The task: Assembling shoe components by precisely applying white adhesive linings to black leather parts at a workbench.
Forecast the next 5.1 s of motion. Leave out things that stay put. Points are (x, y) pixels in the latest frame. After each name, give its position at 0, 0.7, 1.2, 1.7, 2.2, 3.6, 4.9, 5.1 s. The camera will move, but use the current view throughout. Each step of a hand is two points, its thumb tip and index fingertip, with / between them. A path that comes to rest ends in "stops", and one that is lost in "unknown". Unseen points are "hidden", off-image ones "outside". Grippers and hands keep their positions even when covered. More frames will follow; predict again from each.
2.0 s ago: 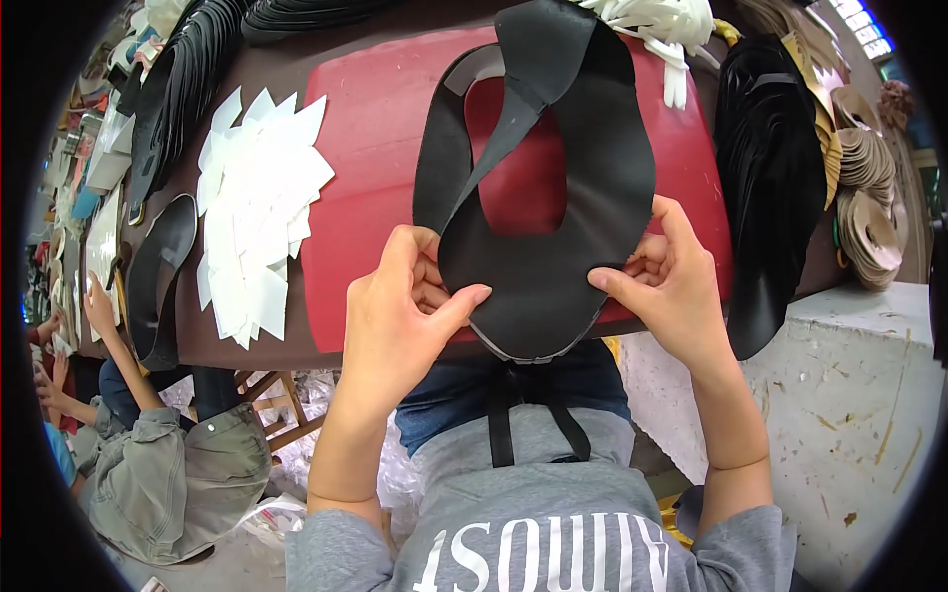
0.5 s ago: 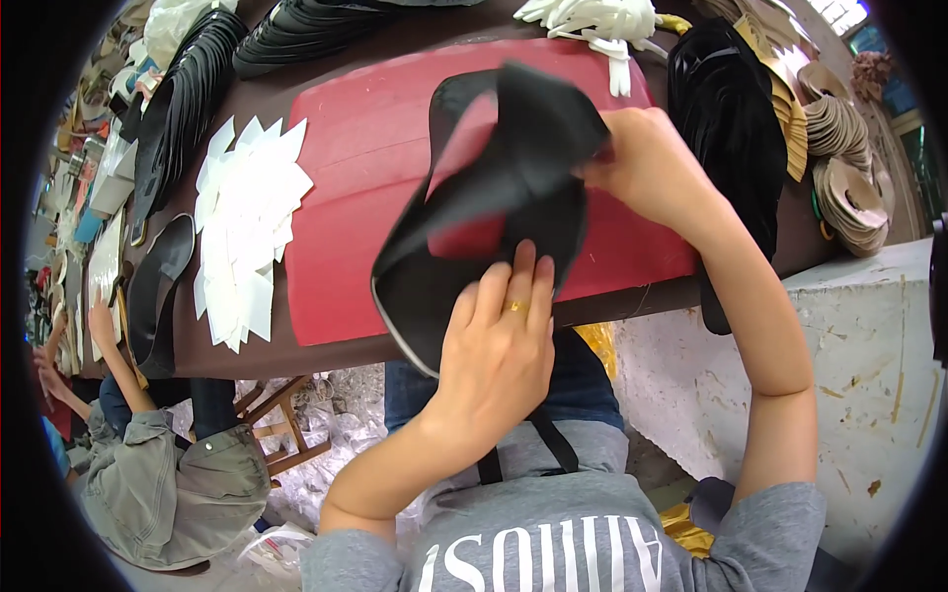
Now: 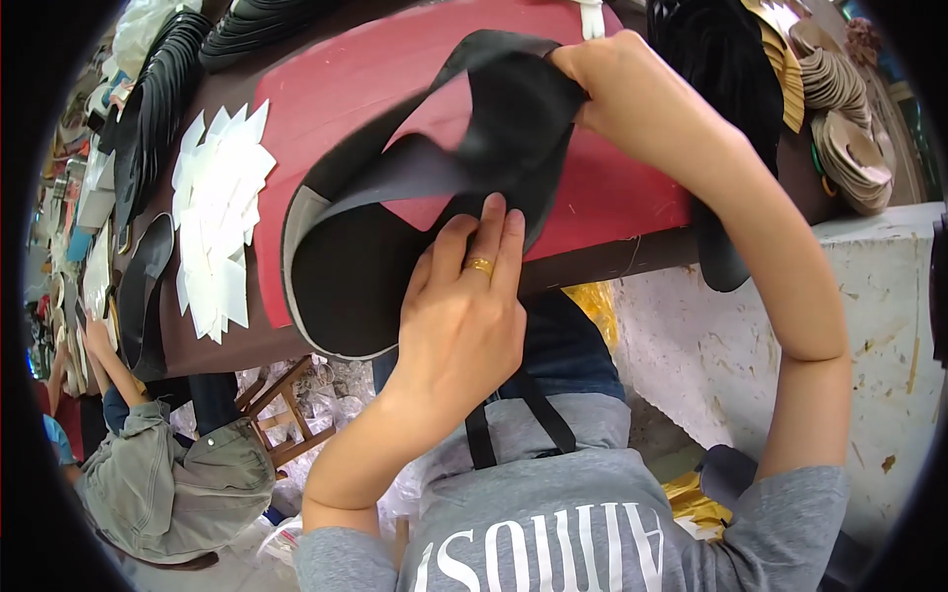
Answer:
black leather shoe upper with white heel strip: (437, 200) (429, 169) (447, 125) (573, 98) (571, 96) (519, 111) (458, 45) (585, 143)
left hand: (520, 275)/(518, 218) (552, 199)/(537, 164) (536, 174)/(527, 140) (562, 163)/(565, 118) (561, 148)/(575, 107) (490, 182)/(486, 196) (479, 204)/(484, 171) (469, 217)/(492, 170)
right hand: (583, 107)/(562, 84) (597, 105)/(581, 84) (617, 96)/(606, 68) (591, 72)/(590, 43) (619, 76)/(613, 47) (562, 112)/(578, 105) (553, 124)/(557, 97) (554, 120)/(555, 93)

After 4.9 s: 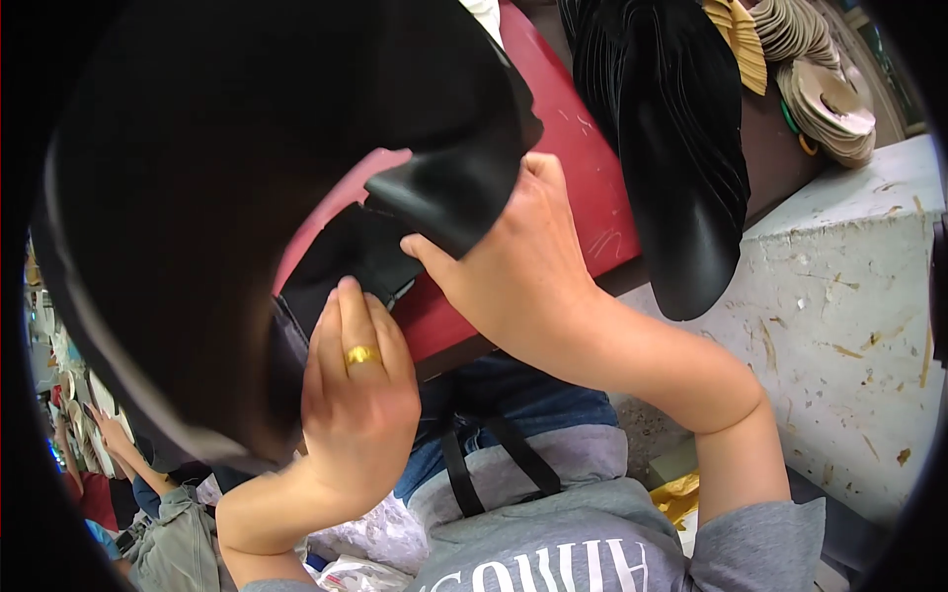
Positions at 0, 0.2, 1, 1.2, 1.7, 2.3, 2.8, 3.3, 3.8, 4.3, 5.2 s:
black leather shoe upper with white heel strip: (296, 178) (468, 237) (436, 248) (430, 257) (417, 208) (330, 252) (286, 356) (282, 342) (289, 341) (303, 319) (291, 224)
left hand: (373, 332)/(368, 300) (368, 347)/(372, 301) (376, 326)/(384, 277) (378, 320)/(390, 271) (392, 292)/(394, 234) (289, 327)/(295, 310) (315, 415)/(273, 385) (296, 417)/(270, 392) (287, 438)/(266, 407) (324, 425)/(310, 393) (156, 444)/(129, 427)
right hand: (422, 230)/(416, 198) (423, 223)/(415, 192) (434, 221)/(425, 194) (450, 198)/(446, 173) (463, 181)/(489, 184) (428, 317)/(380, 271) (358, 384)/(329, 372) (380, 388)/(338, 381) (368, 454)/(324, 380) (435, 383)/(412, 290) (381, 456)/(329, 445)

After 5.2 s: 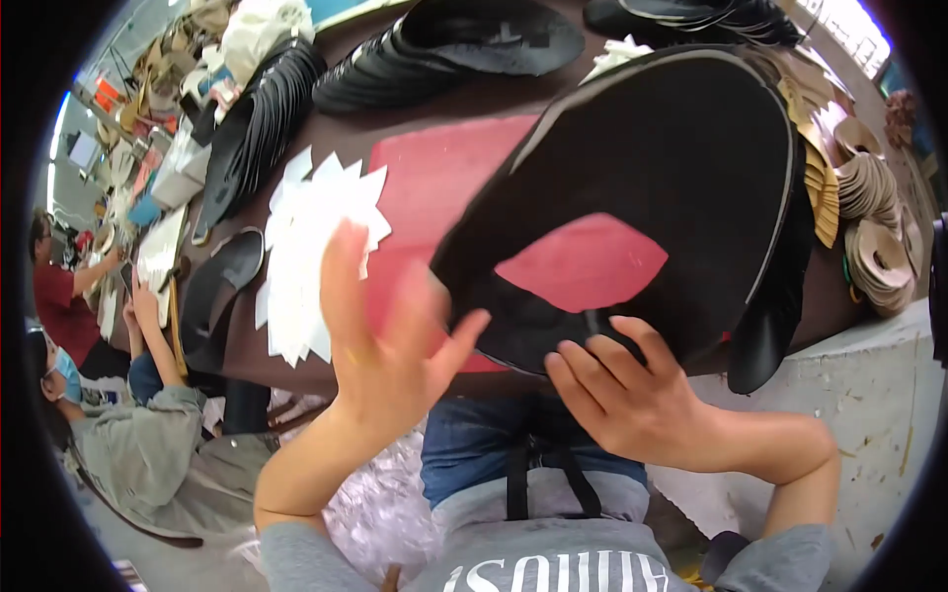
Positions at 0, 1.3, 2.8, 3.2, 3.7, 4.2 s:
black leather shoe upper with white heel strip: (622, 207) (525, 222) (485, 255) (464, 232) (493, 225) (170, 236)
left hand: (434, 279)/(419, 249) (496, 363)/(503, 353) (453, 386)/(460, 380) (462, 376)/(474, 361) (430, 348)/(387, 299) (181, 336)/(174, 309)
right hand: (581, 374)/(565, 349) (571, 355)/(552, 343) (544, 376)/(525, 368) (554, 355)/(522, 336) (535, 361)/(516, 343) (541, 386)/(536, 354)

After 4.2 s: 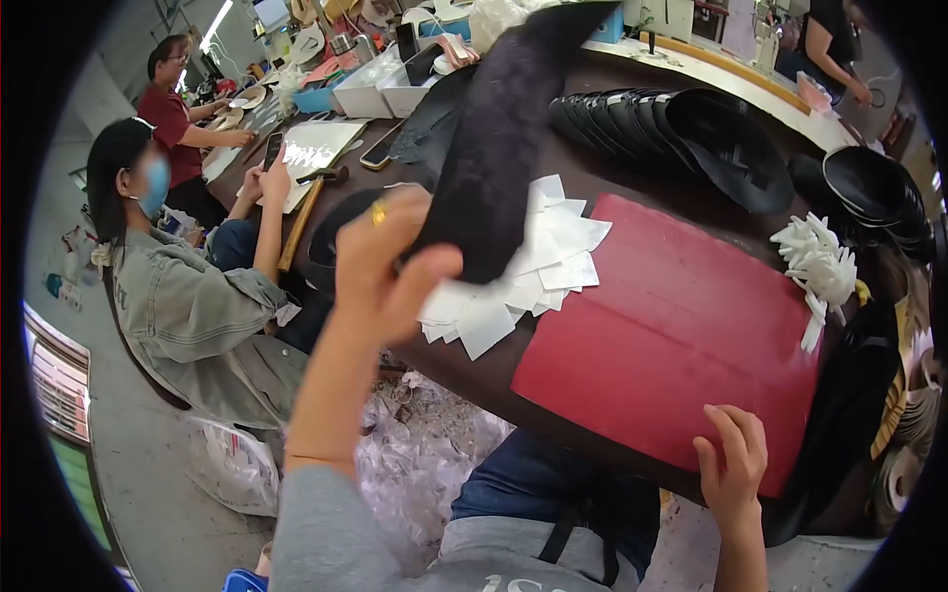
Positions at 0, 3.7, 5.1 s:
black leather shoe upper with white heel strip: (489, 148) (704, 263) (704, 263)
black leather shoe upper with pale edge: (329, 244) (483, 212) (353, 194)
left hand: (462, 251)/(458, 219) (533, 400)/(549, 387) (437, 287)/(433, 263)
right hand: (691, 442)/(703, 418) (578, 296)/(577, 297) (495, 250)/(487, 239)

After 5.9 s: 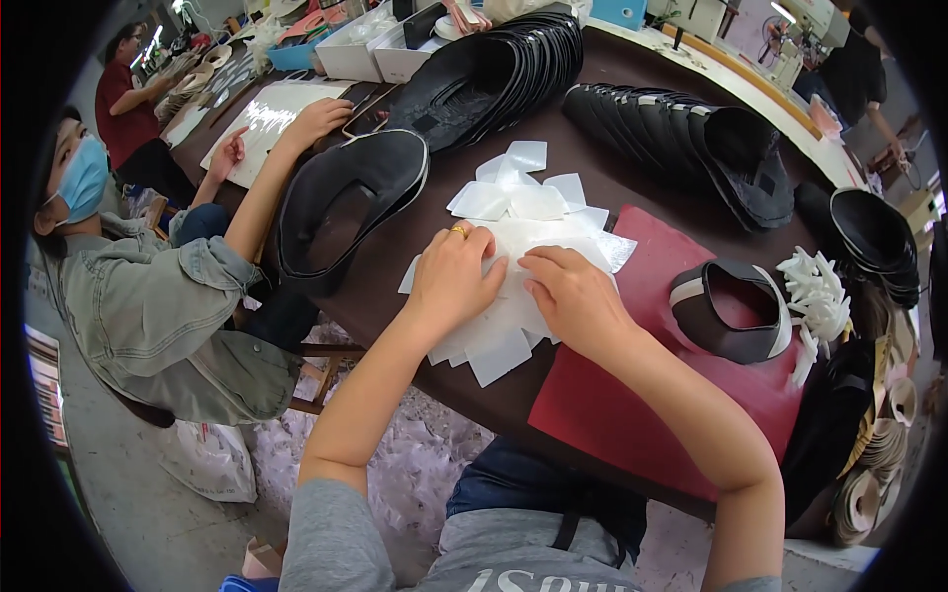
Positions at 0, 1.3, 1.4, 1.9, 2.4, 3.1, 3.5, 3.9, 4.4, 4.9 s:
black leather shoe upper with white heel strip: (729, 311) (729, 311) (729, 311) (756, 303) (772, 289) (774, 230) (758, 221) (710, 267) stops
white V-shaped adhesive lining: (518, 259) (631, 334) (709, 333) (864, 402) (871, 355) (803, 358) (768, 370) (744, 398) stops
left hand: (493, 261)/(482, 254) (497, 401)/(494, 362) (533, 392)/(540, 354) (827, 382)/(842, 319) (810, 413)/(865, 365) (851, 338)/(844, 321) (822, 347)/(824, 324) (748, 367)/(779, 331) (669, 475)/(696, 466) (647, 485)/(668, 475)
right hand: (537, 284)/(526, 266) (685, 359)/(693, 335) (745, 336)/(746, 323) (870, 414)/(881, 392) (880, 396)/(900, 377) (836, 376)/(833, 361) (804, 385)/(807, 371) (819, 377)/(830, 359) (752, 442)/(776, 425) (758, 458)/(785, 440)

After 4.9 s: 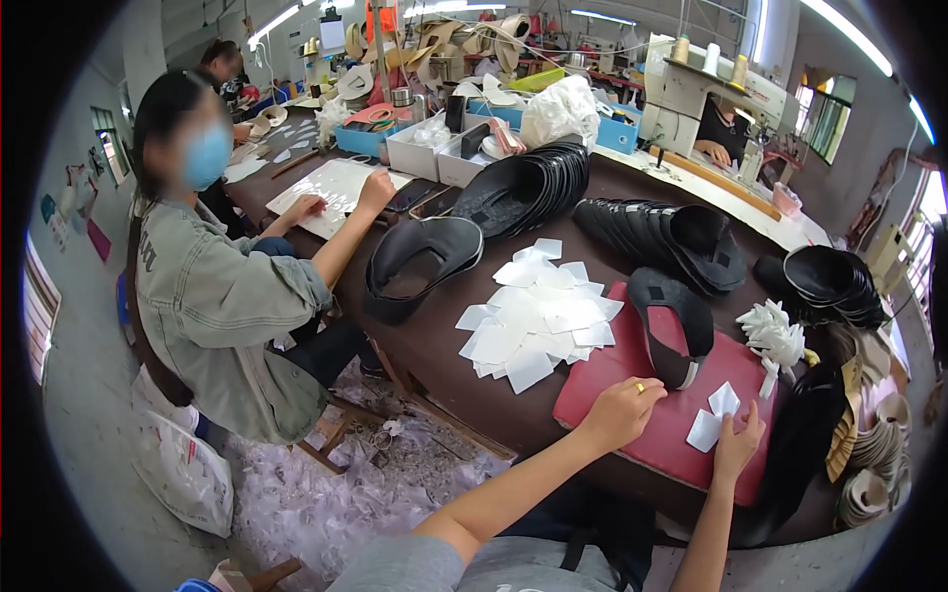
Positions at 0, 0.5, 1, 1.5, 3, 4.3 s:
stack of beige shoe uppers: (881, 444) (881, 444) (881, 444) (881, 444) (913, 358) (475, 149)
left hand: (650, 403)/(662, 390) (662, 390)/(674, 376) (711, 339)/(716, 318) (768, 315)/(770, 301) (908, 353)/(912, 350) (521, 91)/(520, 87)
right hand: (732, 415)/(750, 400) (753, 393)/(764, 380) (845, 281)/(859, 271) (883, 355)/(893, 355) (926, 356)/(925, 359) (713, 98)/(694, 64)

